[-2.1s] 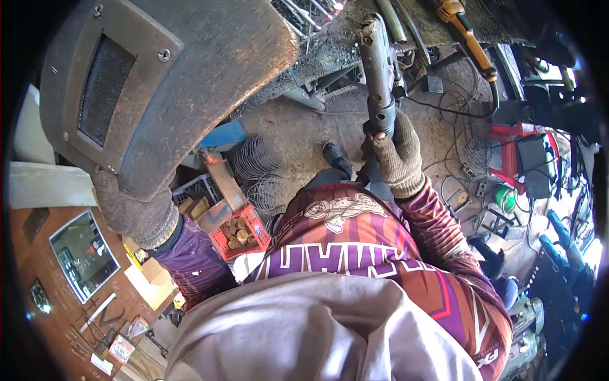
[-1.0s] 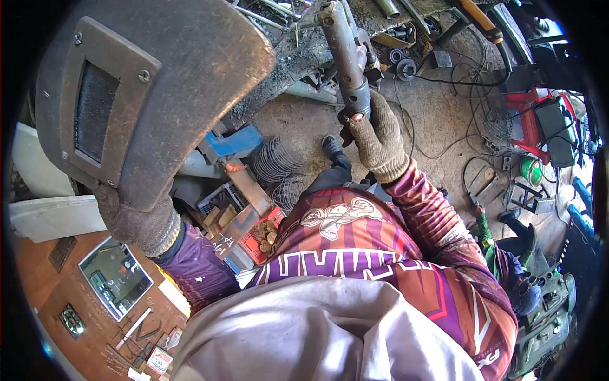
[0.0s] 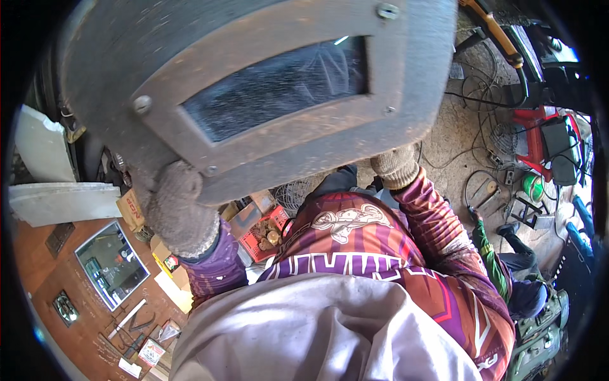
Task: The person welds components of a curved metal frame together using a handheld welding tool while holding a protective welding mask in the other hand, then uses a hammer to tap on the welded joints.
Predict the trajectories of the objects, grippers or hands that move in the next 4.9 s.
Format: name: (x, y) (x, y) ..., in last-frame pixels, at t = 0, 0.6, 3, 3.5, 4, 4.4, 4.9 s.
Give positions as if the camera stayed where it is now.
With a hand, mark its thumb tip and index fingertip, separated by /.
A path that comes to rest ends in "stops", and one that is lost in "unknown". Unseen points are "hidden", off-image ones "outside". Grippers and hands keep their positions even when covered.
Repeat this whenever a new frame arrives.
handheld welding mask: (266, 81) (292, 77) (227, 62) (156, 81) (166, 77) (162, 88) (163, 102)
welding electrode holder: hidden hidden (413, 80) (424, 75) (411, 75) (393, 80) (407, 91)
left hand: (172, 168)/(150, 137) (186, 162)/(167, 130) (162, 164)/(125, 154) (156, 158)/(117, 155) (165, 164)/(130, 161) (169, 161)/(131, 161) (168, 165)/(139, 164)
right hand: (367, 135)/(368, 113) (364, 138)/(367, 117) (384, 121)/(391, 99) (408, 122)/(411, 104) (401, 128)/(408, 102) (395, 130)/(397, 106) (398, 139)/(405, 118)

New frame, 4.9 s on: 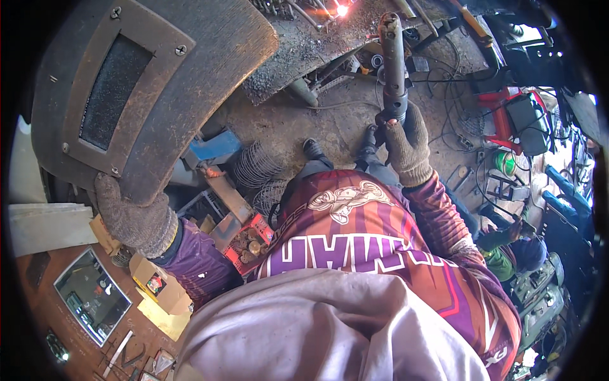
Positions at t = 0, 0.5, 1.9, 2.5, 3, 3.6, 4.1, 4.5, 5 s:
handheld welding mask: (141, 86) (141, 89) (162, 83) (178, 81) (186, 81) (181, 75) (185, 70) (207, 72) (242, 83)
welding electrode holder: (393, 74) (393, 79) (395, 69) (392, 66) (393, 69) (402, 73) (413, 79) (413, 81) (428, 84)
left hand: (144, 162)/(109, 163) (152, 165)/(106, 167) (149, 166)/(120, 166) (159, 165)/(124, 165) (162, 167)/(127, 162) (141, 172)/(119, 160) (141, 166)/(123, 151) (135, 165)/(138, 132) (152, 166)/(146, 141)
right hand: (389, 121)/(391, 102) (390, 127)/(389, 107) (384, 112)/(394, 88) (386, 109)/(395, 85) (385, 111)/(398, 87) (391, 115)/(403, 92) (400, 126)/(412, 102) (399, 125)/(417, 101) (388, 118)/(407, 95)

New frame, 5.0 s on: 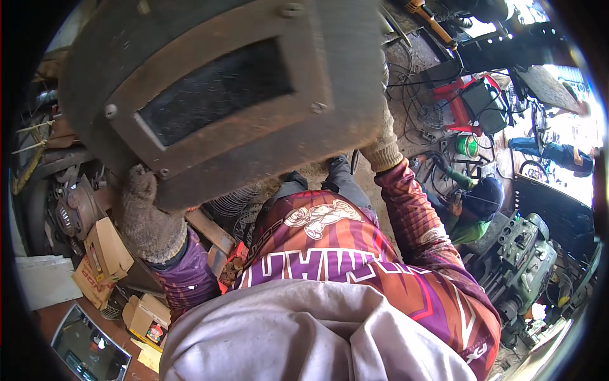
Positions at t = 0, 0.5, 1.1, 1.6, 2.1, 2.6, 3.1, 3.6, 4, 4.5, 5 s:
handheld welding mask: (221, 90) (185, 61) (186, 45) (185, 59) (187, 64) (228, 112) (192, 114) (158, 32) (178, 12) (168, 15) outside
welding electrode holder: (383, 76) (389, 79) (438, 92) (424, 60) (435, 66) (435, 86) (461, 122) (469, 120) (491, 127) (492, 115) (496, 103)
left hand: (136, 178)/(126, 155) (144, 165)/(116, 143) (152, 95)/(164, 84) (171, 100)/(180, 92) (172, 105)/(177, 95) (179, 185)/(165, 154) (185, 169)/(183, 157) (160, 67)/(162, 72) (180, 36)/(177, 40) (177, 58)/(171, 64) unknown
right hand: (353, 111)/(366, 89) (372, 118)/(381, 100) (416, 117)/(424, 88) (404, 79)/(424, 58) (430, 95)/(448, 74) (418, 111)/(439, 86) (449, 141)/(456, 124) (456, 138)/(468, 120) (475, 137)/(487, 125) (474, 124)/(490, 114) (486, 111)/(498, 99)

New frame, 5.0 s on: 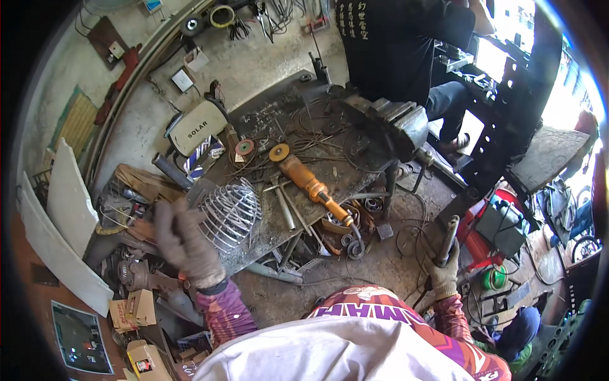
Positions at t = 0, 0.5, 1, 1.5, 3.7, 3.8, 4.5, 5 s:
welding electrode holder: (446, 243) (450, 251) (456, 252) (457, 260) (469, 238) (470, 237) (350, 278) (270, 309)
welding electrode rod: hidden hidden hidden hidden (347, 103) (339, 123) (324, 301) (298, 339)
left hand: (184, 212)/(169, 202) (296, 51)/(293, 51) outside unknown
right hand: (429, 259)/(453, 235) (437, 273)/(457, 248) (441, 266)/(465, 254) (439, 267)/(464, 267) (449, 263)/(458, 237) (451, 263)/(459, 235) (355, 305)/(324, 248) (293, 344)/(268, 302)

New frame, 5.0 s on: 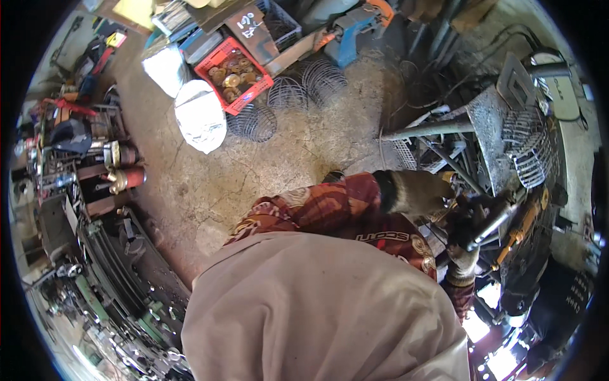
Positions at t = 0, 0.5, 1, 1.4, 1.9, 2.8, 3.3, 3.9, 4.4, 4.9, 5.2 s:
welding electrode holder: (488, 226) (488, 240) (473, 252) (471, 246) (470, 242) (464, 244) (470, 245) (454, 254) (468, 298) (463, 307) (457, 302)
welding electrode rod: (433, 229) (444, 191) (487, 206) (487, 205) (487, 198) (481, 208) (471, 188) (462, 199) (504, 221) (507, 263) (497, 270)
left hand: (440, 213)/(446, 202) (434, 182)/(440, 179) (480, 200)/(489, 194) (480, 199)/(490, 195) (478, 185)/(491, 183) (474, 193)/(484, 192) (467, 183)/(479, 175) (462, 188)/(472, 187) (530, 214)/(547, 210) (497, 73)/(486, 68) (494, 76)/(488, 74)
right hand: (450, 246)/(477, 202) (460, 266)/(475, 222) (451, 278)/(461, 237) (447, 273)/(456, 238) (445, 267)/(453, 237) (435, 266)/(450, 237) (440, 258)/(467, 238) (434, 259)/(432, 257) (454, 298)/(453, 284) (454, 289)/(457, 287) (451, 284)/(453, 282)

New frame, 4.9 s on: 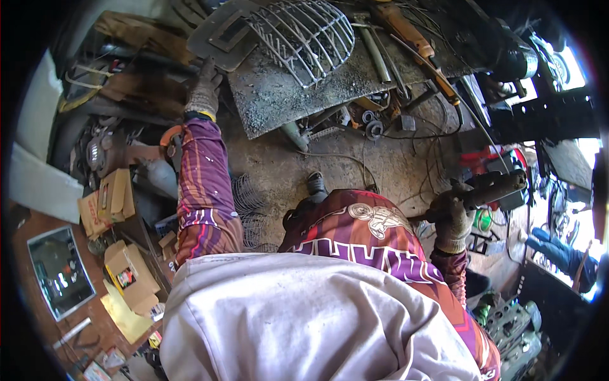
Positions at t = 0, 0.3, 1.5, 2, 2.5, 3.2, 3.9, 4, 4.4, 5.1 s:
handheld welding mask: (224, 33) (229, 32) (143, 87) (379, 145) (429, 150) (425, 150) (424, 147) (423, 147) (421, 146) (419, 148)
welding electrode holder: (483, 190) (470, 206) (482, 174) (500, 132) (507, 148) stops
curved metal wire cage: (303, 40) (303, 40) (303, 40) (303, 40) (303, 40) (299, 38) (280, 28) (275, 20) (277, 38) (274, 32)
welding electrode rod: (457, 93) (461, 116) (441, 94) (457, 57) (489, 62) (486, 64) (489, 63) (487, 64) (487, 66) (485, 69)
left hand: (210, 61)/(210, 65) (218, 56)/(218, 59) (142, 140)/(141, 127) (334, 157)/(337, 139) (384, 121)/(382, 102) (237, 24)/(249, 24) (206, 9)/(221, 8) (204, 4)/(221, 3) (226, 6)/(233, 13) (215, 6)/(226, 11)
right hand: (454, 200)/(457, 185) (443, 211)/(447, 195) (457, 183)/(454, 170) (488, 147)/(471, 136) (487, 147)/(487, 139) (484, 151)/(487, 146) (485, 150)/(483, 141) (485, 150)/(483, 141) (483, 150)/(482, 143) (480, 149)/(478, 143)

